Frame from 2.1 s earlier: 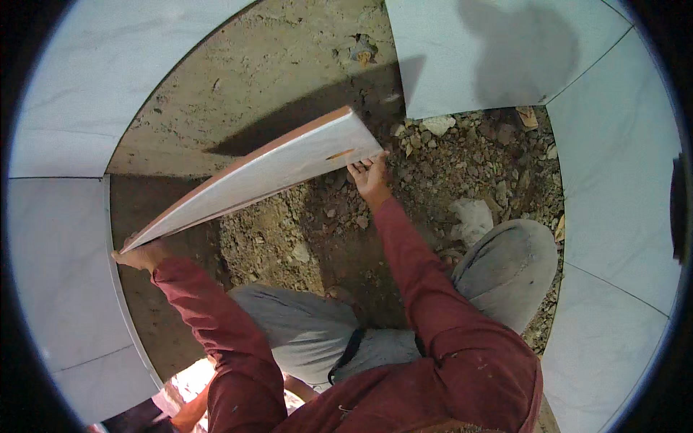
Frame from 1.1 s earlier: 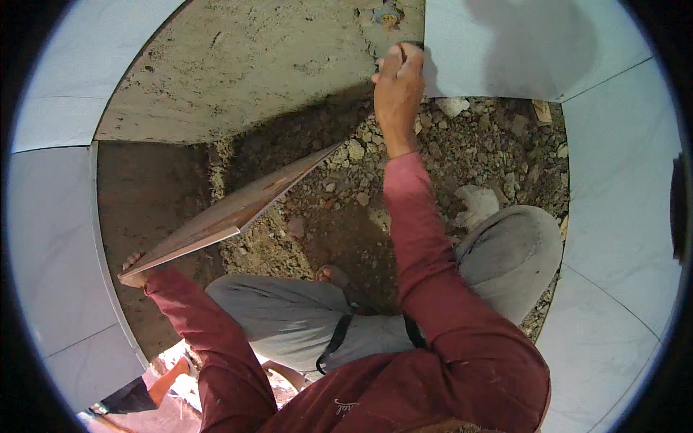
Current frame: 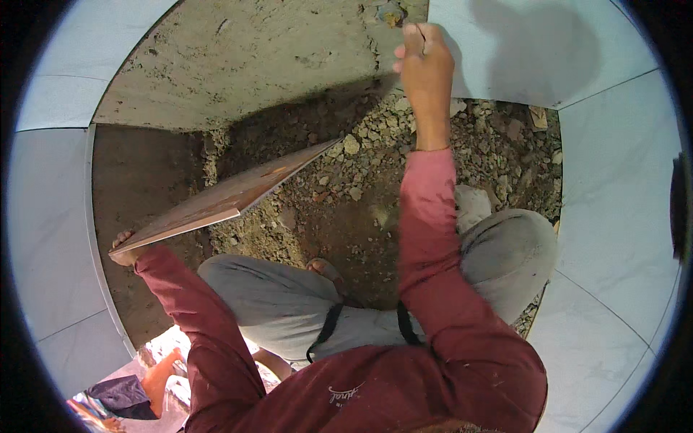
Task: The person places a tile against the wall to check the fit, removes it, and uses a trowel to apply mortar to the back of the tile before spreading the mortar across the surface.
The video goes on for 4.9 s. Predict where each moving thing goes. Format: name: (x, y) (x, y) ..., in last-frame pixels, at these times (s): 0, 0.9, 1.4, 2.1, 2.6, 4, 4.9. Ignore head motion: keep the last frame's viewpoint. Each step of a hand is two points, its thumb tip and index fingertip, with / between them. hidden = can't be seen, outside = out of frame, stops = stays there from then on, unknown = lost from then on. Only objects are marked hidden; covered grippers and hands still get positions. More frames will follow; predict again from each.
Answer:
large ceramic tile with a round hole: (230, 195) (174, 210) (219, 174) (239, 235) (265, 272) (252, 280) (252, 280)
gray mortar bucket: hidden hidden hidden (247, 378) (247, 378) (270, 377) (261, 375)
blue water pail: hidden hidden hidden (213, 394) (213, 394) hidden (242, 400)
left hand: (112, 243)/(118, 245) (108, 231)/(111, 228) (108, 231)/(117, 219) (242, 310)/(248, 305) (267, 325)/(271, 321) (258, 379)/(258, 375) (253, 395)/(249, 393)
right hand: (407, 29)/(409, 40) (187, 241)/(191, 173) (181, 236)/(191, 194) (325, 364)/(279, 330) (364, 347)/(346, 331) (232, 363)/(225, 366) (273, 362)/(265, 355)

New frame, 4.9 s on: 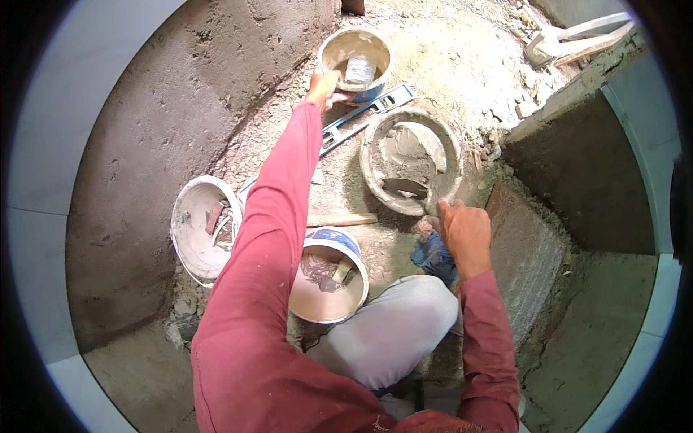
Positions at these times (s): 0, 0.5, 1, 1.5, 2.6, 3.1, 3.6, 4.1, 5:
trowel with wooden handle: (424, 197) (418, 197) (487, 234) (498, 264) (481, 181) (458, 183) (412, 156) (416, 159) (450, 185)
gray mortar bucket: (410, 160) (410, 160) (410, 160) (410, 160) (404, 163) (436, 173) (420, 179) (431, 185) (429, 184)
blue water pail: (355, 65) (355, 69) (404, 57) (438, 69) (327, 66) stops
left hand: (338, 75)/(335, 65) (333, 84)/(325, 54) (360, 77)/(371, 25) (386, 90)/(414, 44) (371, 115)/(372, 115) (402, 134)/(399, 124) (372, 128)/(370, 117) (391, 137)/(387, 126) (387, 139)/(386, 128)
right hand: (434, 217)/(447, 211) (435, 223)/(444, 213) (490, 280)/(497, 260) (501, 297)/(499, 286) (497, 204)/(502, 193) (469, 209)/(466, 206) (423, 193)/(423, 190) (447, 172)/(446, 176) (465, 212)/(469, 201)

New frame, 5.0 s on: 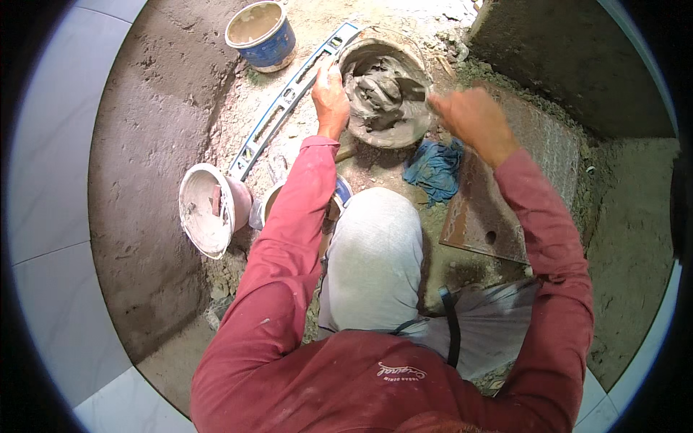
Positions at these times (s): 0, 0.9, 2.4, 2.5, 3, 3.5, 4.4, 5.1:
trowel with wooden handle: (418, 92) (402, 124) (560, 180) (540, 169) (549, 157) (543, 170) (420, 115) (417, 131)
gray mortar bucket: (382, 93) (385, 93) (369, 94) (364, 93) (360, 90) (377, 95) (389, 95) (389, 95)
left hand: (334, 69)/(333, 61) (334, 71)/(333, 61) (317, 71)/(317, 60) (312, 71)/(311, 59) (311, 72)/(310, 62) (334, 65)/(332, 56) (346, 68)/(345, 59) (343, 79)/(344, 61)
right hand: (439, 113)/(441, 101) (407, 138)/(406, 137) (564, 184)/(555, 194) (547, 174)/(543, 185) (553, 175)/(555, 173) (551, 191)/(558, 185) (437, 127)/(440, 120) (433, 146)/(432, 145)

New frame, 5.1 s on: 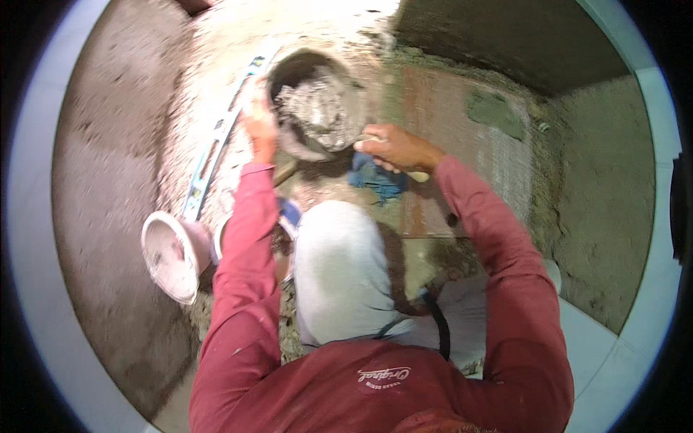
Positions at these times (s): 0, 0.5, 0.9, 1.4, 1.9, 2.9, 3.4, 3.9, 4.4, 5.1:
trowel with wooden handle: (346, 135) (480, 116) (494, 127) (457, 133) (458, 131) (516, 139) (478, 131) (454, 111) (449, 129) (463, 97)
gray mortar bucket: (315, 105) (303, 104) (280, 106) (283, 108) (283, 108) (266, 110) (275, 110) (287, 108) (286, 107) (280, 109)
left hand: (265, 101)/(263, 83) (245, 98)/(252, 92) (225, 102)/(230, 95) (227, 103)/(234, 98) (230, 105)/(238, 107) (218, 114)/(221, 109) (223, 110)/(225, 109) (232, 104)/(242, 111) stops
right hand: (364, 147)/(365, 145) (489, 136)/(495, 123) (496, 136)/(491, 142) (464, 138)/(466, 152) (461, 146)/(468, 142) (516, 143)/(518, 153) (491, 129)/(482, 142) (465, 114)/(472, 128) (461, 138)/(467, 134) (471, 94)/(484, 110)

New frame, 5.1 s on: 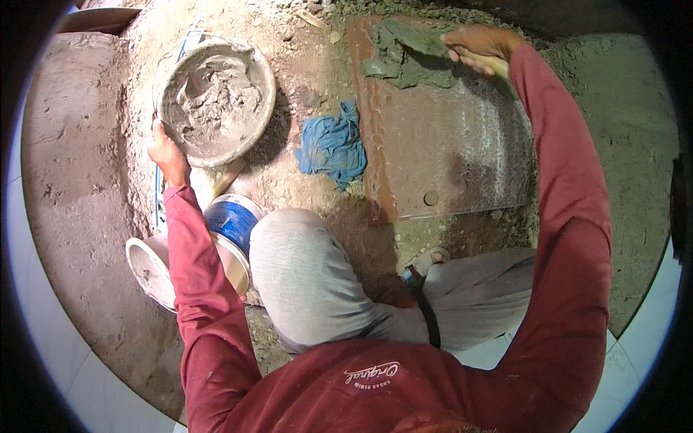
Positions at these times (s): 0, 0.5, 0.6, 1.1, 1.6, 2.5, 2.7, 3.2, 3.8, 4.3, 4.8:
trowel with wooden handle: (435, 47) (445, 70) (432, 70) (448, 119) (459, 94) (282, 75) (276, 93) (286, 109) (300, 90) (527, 125) (528, 154)
gray mortar bucket: (215, 103) (217, 100) (217, 100) (222, 97) (233, 97) (234, 97) (229, 102) (235, 99) (238, 85) (225, 82) (196, 96)
left hand: (159, 120)/(171, 118) (160, 119)/(167, 113) (159, 120)/(167, 114) (164, 113)/(173, 109) (178, 102)/(177, 92) (180, 94)/(190, 85) (178, 97)/(186, 86) (183, 95)/(194, 83) (164, 108)/(181, 98) (160, 107)/(175, 90) (147, 120)/(157, 112)
right hand: (447, 43)/(466, 63) (459, 71)/(476, 87) (447, 71)/(462, 88) (467, 130)/(472, 138) (473, 120)/(484, 99) (309, 77)/(312, 79) (299, 101)/(305, 103) (290, 129)/(298, 109) (322, 99)/(341, 114) (524, 161)/(539, 148) (541, 161)/(535, 158)

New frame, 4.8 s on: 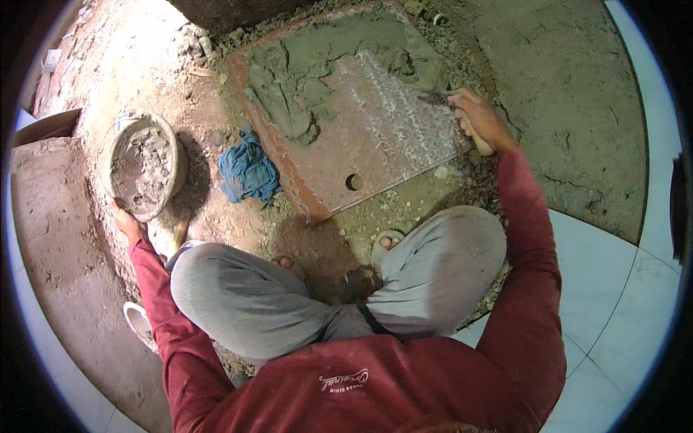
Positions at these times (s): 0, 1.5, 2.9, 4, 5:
trowel with wooden handle: (442, 97) (432, 87) (443, 179) (155, 114) (185, 147)
gray mortar bucket: (145, 167) (147, 168) (149, 161) (161, 153) (154, 160)
left hand: (113, 197)/(119, 189) (113, 197)/(119, 191) (116, 191)/(124, 183) (123, 169)/(127, 162) (122, 168)/(128, 159)
right hand: (456, 97)/(454, 98) (437, 92)/(442, 92) (446, 194)/(453, 186) (180, 110)/(174, 111) (202, 147)/(208, 147)

